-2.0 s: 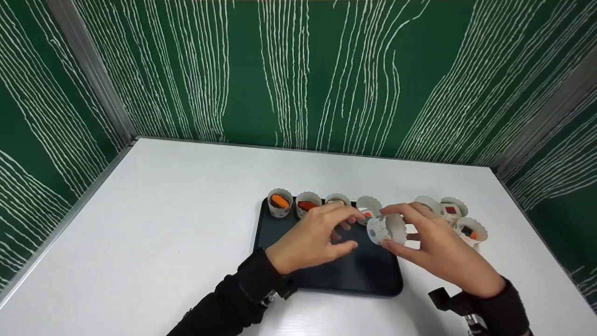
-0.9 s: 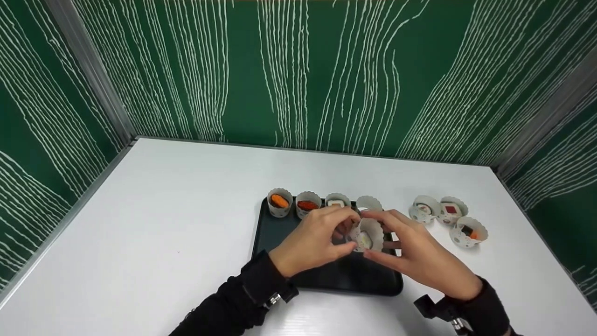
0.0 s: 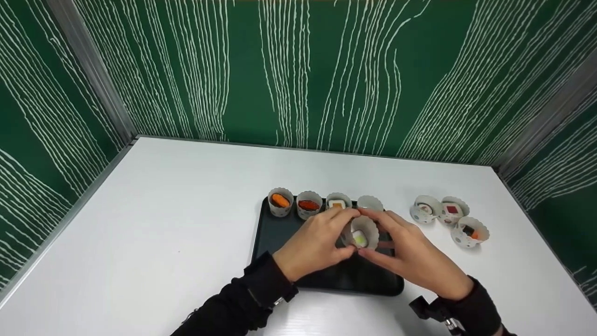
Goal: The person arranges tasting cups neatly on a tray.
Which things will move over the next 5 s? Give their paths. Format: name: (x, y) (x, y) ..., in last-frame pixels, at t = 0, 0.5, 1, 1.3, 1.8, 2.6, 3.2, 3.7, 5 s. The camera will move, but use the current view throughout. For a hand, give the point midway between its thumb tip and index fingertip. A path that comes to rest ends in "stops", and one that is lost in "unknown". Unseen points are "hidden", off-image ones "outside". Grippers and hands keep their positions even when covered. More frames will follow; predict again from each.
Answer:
paper cup with green-centered sushi: (360, 234) (357, 232) (352, 232) (351, 236) (342, 236) (302, 236) (279, 237) stops
left hand: (370, 228) (370, 228) (373, 229) (374, 235) (361, 233) (323, 234) (297, 237) (295, 237) (312, 221)
right hand: (371, 230) (377, 228) (379, 237) (378, 239) (379, 241) (380, 242) (380, 241) (381, 242) (454, 211)

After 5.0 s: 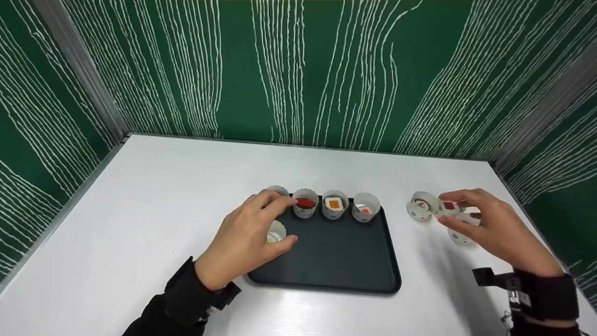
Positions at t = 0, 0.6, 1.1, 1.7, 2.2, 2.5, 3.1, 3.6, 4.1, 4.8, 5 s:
paper cup with orange and black sushi: (464, 231) (464, 231) (465, 229) (461, 232) (458, 231) (454, 223) (429, 218) (400, 226) (368, 238) (340, 256) (337, 255)
left hand: (307, 220) (309, 223) (310, 226) (311, 227) (309, 229) (311, 229) (321, 233) (330, 238) (335, 246) (338, 253) (339, 254)
right hand: (451, 207) (466, 215) (465, 221) (465, 228) (460, 227) (455, 218) (436, 212) (405, 220) (374, 232) (347, 250) (345, 249)

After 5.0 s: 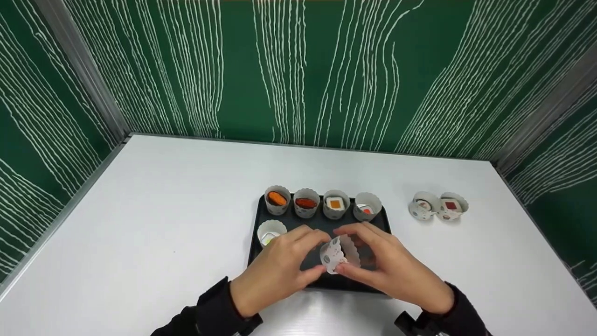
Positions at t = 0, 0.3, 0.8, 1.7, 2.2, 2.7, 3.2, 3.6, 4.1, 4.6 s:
paper cup with orange and black sushi: (340, 255) (337, 254) (335, 252) (327, 250) (322, 252) (319, 259) (316, 244) (312, 241) stops
left hand: (340, 254) (341, 254) (337, 252) (340, 248) (343, 251) (345, 258) (340, 241) (335, 239) (332, 238) (328, 238)
right hand: (346, 249) (345, 247) (346, 246) (352, 249) (351, 258) (350, 263) (364, 250) (372, 244) (376, 241) (376, 241)

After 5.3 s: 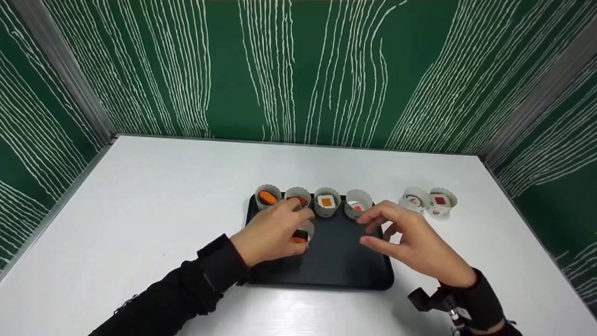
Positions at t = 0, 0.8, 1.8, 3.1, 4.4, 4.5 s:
paper cup with round pink-centered sushi: (414, 201) (414, 201) (410, 204) (406, 205) (371, 212) (365, 213)
left hand: (322, 230) (317, 227) (315, 223) (301, 211) (320, 225) (322, 227)
right hand: (373, 231) (414, 194) (417, 202) (411, 203) (383, 210) (376, 210)

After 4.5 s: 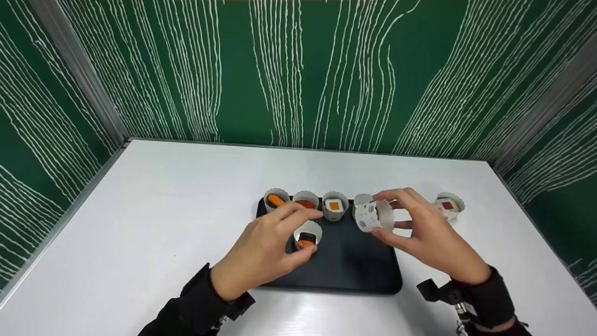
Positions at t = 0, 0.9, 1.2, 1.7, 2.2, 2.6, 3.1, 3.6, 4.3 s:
paper cup with round pink-centered sushi: (374, 217) (342, 238) (338, 241) (334, 240) (328, 244) (326, 244) (324, 246) (324, 250) (338, 247)
left hand: (330, 231) (342, 239) (342, 239) (340, 236) (343, 241) (346, 241) (347, 243) (344, 246) (357, 245)
right hand: (385, 215) (352, 236) (349, 238) (351, 237) (352, 242) (352, 248) (351, 248) (356, 246) (382, 231)

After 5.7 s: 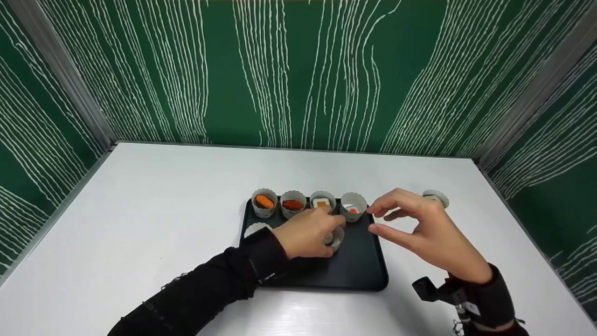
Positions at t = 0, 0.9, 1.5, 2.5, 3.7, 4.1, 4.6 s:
left hand: (348, 239) (346, 241) (353, 231) (339, 221) stops
right hand: (382, 221) (382, 219) (386, 216) (394, 203) (435, 199) (435, 202) (433, 204)

